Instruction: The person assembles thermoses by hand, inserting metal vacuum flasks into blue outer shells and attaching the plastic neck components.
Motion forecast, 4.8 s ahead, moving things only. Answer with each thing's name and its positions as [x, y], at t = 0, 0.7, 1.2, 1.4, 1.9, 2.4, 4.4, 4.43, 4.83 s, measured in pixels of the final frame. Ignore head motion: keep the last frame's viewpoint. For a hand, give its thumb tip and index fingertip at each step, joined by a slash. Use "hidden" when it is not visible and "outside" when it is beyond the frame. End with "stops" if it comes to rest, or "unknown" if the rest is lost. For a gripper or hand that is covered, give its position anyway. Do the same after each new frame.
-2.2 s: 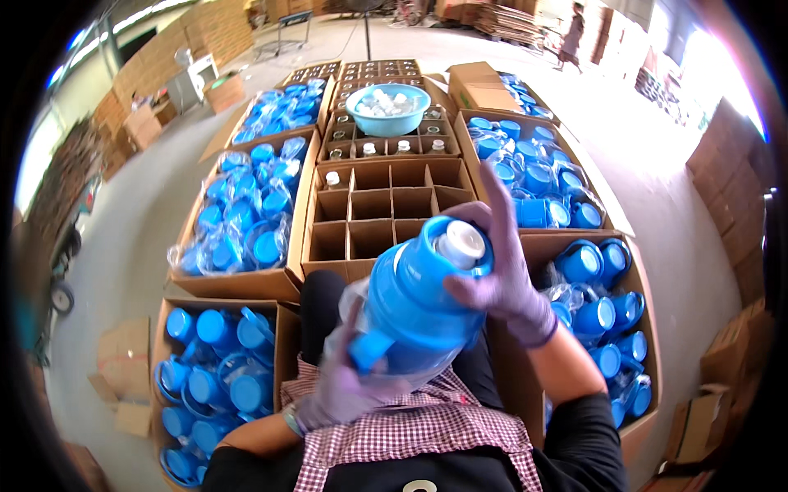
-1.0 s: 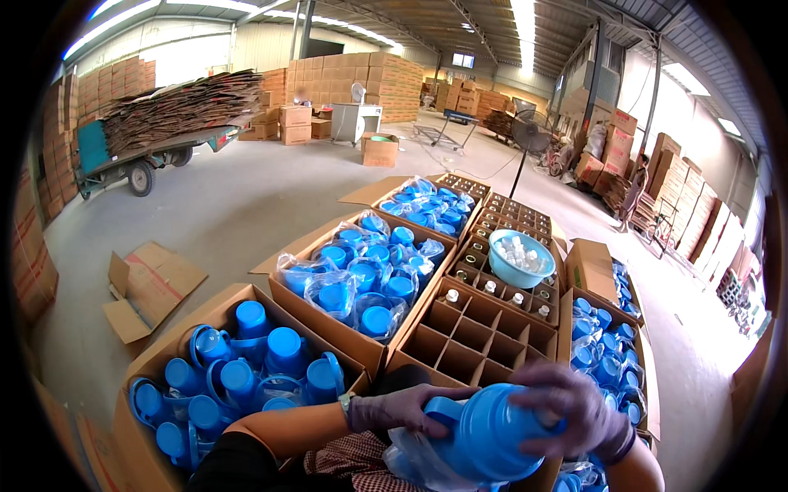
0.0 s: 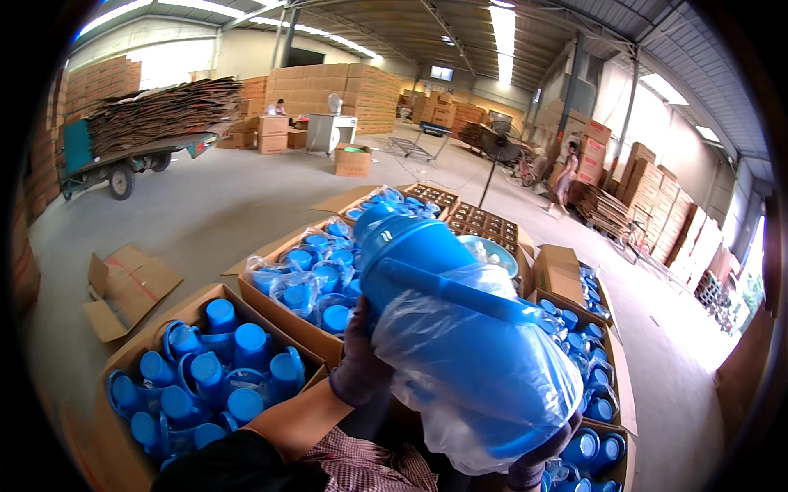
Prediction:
blue thermos with white stopper: [456, 326] [450, 325] [454, 324] [458, 337] [448, 329] [426, 377] [542, 446] [539, 443] [546, 438]
left hand: [361, 291]/[413, 289] [358, 307]/[392, 299] [366, 305]/[408, 302] [368, 301]/[415, 303] [367, 311]/[402, 306] [343, 335]/[383, 326] [398, 372]/[403, 366] [397, 372]/[403, 365] [377, 358]/[381, 354]

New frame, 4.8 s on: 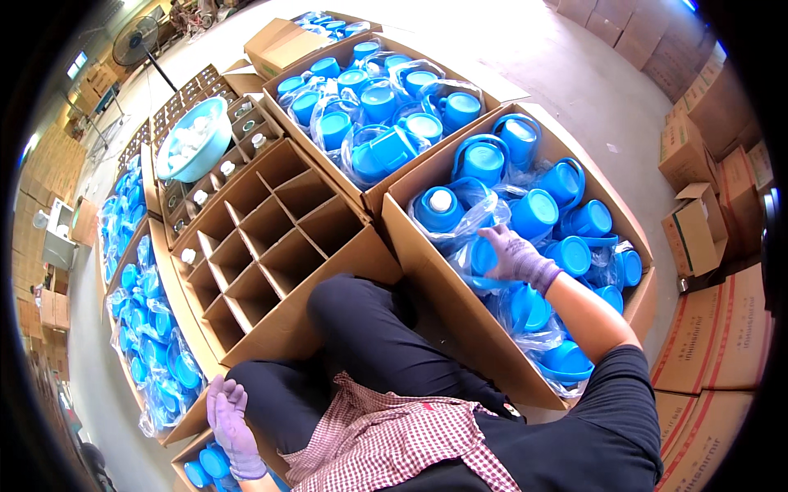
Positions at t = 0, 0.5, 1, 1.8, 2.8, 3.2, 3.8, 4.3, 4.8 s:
blue thermos shell body in plastic bag: [478, 268] [478, 268] [478, 268] [545, 286] [319, 385] [324, 402] [327, 419] stops
blue cup lid with handle: [485, 256] [485, 256] [485, 256] [580, 70] [276, 262] [256, 312] [291, 294] [277, 306] [268, 287]
blue plastic thermos neck piece: hidden hidden hidden hidden [294, 330] [294, 342] [307, 361] [300, 359] [298, 352]
left hand: [219, 396]/[219, 377] [210, 399]/[213, 379] [216, 399]/[218, 378] [218, 404]/[215, 374] [219, 409]/[181, 349] [274, 345]/[253, 268] [276, 375]/[241, 286] [264, 371]/[231, 285] [254, 376]/[236, 288]
right hand: [488, 272]/[482, 231] [496, 266]/[478, 223] [490, 263]/[489, 235] [623, 219]/[569, 110] [347, 450]/[327, 452] [259, 355]/[227, 294] [286, 293]/[293, 198] [290, 352]/[289, 227] [273, 332]/[292, 226]

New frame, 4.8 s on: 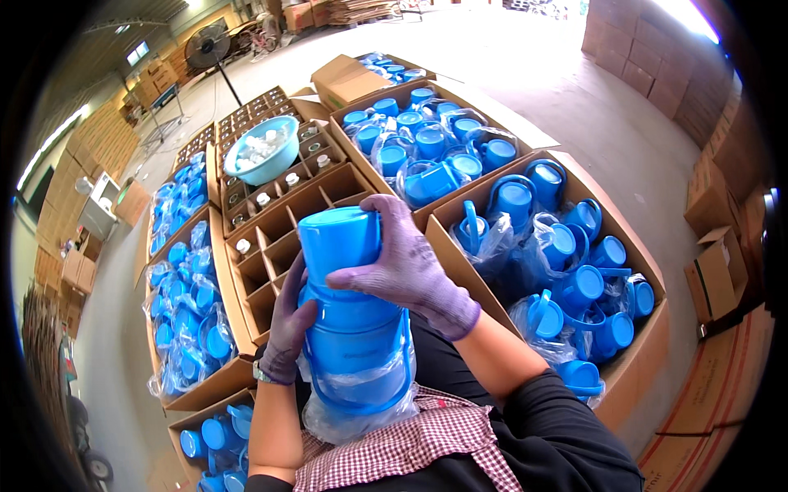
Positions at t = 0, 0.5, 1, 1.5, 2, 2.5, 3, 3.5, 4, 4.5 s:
blue thermos shell body in plastic bag: [359, 363] [353, 358] [329, 343] [308, 359] [276, 308] [280, 307] [280, 307] [280, 307] [322, 327] [306, 318]
blue cup lid with handle: [341, 244] [499, 208] [469, 224] stops
blue plastic thermos neck piece: [350, 303] [339, 267] [302, 267] [276, 285] [264, 268] [272, 267] [270, 269] [272, 268] [254, 258] [236, 261]
left hand: [315, 304]/[307, 250] [293, 292]/[311, 254] [263, 286]/[290, 272] [251, 317]/[271, 298] [225, 306]/[255, 284] [236, 312]/[259, 293] [241, 331]/[257, 298] [239, 324]/[251, 294] [238, 341]/[261, 302] [210, 273]/[233, 256]
right hand: [340, 272]/[368, 203] [493, 219]/[514, 203] [482, 246]/[474, 229] [295, 336]/[271, 296] [318, 284]/[304, 258] [316, 279]/[308, 262] [322, 261]/[315, 254] [318, 264]/[313, 260] [327, 262]/[326, 264] [229, 220]/[221, 224]

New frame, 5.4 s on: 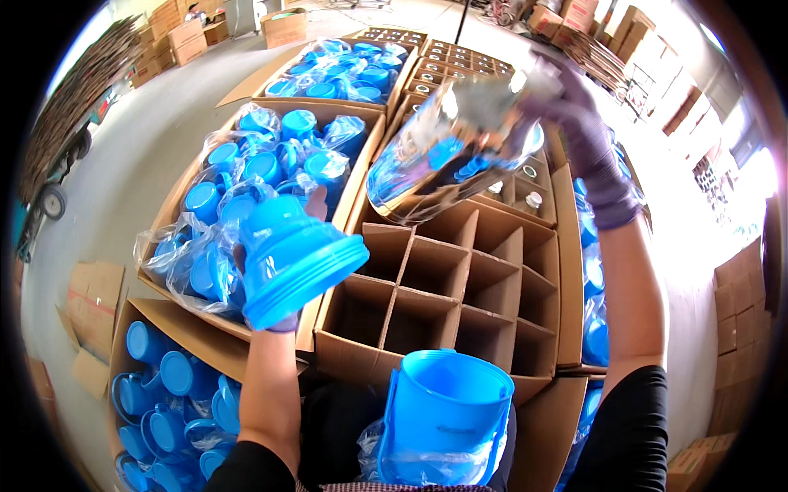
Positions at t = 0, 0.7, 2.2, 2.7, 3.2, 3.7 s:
blue thermos shell body in plastic bag: [446, 424] [446, 424] [446, 424] [446, 424] [428, 439] [435, 467]
blue plastic thermos neck piece: [295, 258] [327, 352] [490, 364] [494, 360] [502, 353] [522, 416]
silver vacuum flask: [449, 145] [512, 293] hidden hidden hidden hidden
left hand: [232, 239]/[306, 197] [302, 299]/[352, 292] [489, 339]/[473, 312] [502, 383]/[458, 316] [422, 331]/[437, 336] [499, 358]/[510, 360]
right hand: [523, 105]/[522, 71] [543, 164]/[524, 160] [496, 381]/[504, 318] [542, 371]/[502, 312] [545, 339]/[520, 293] [536, 427]/[550, 359]

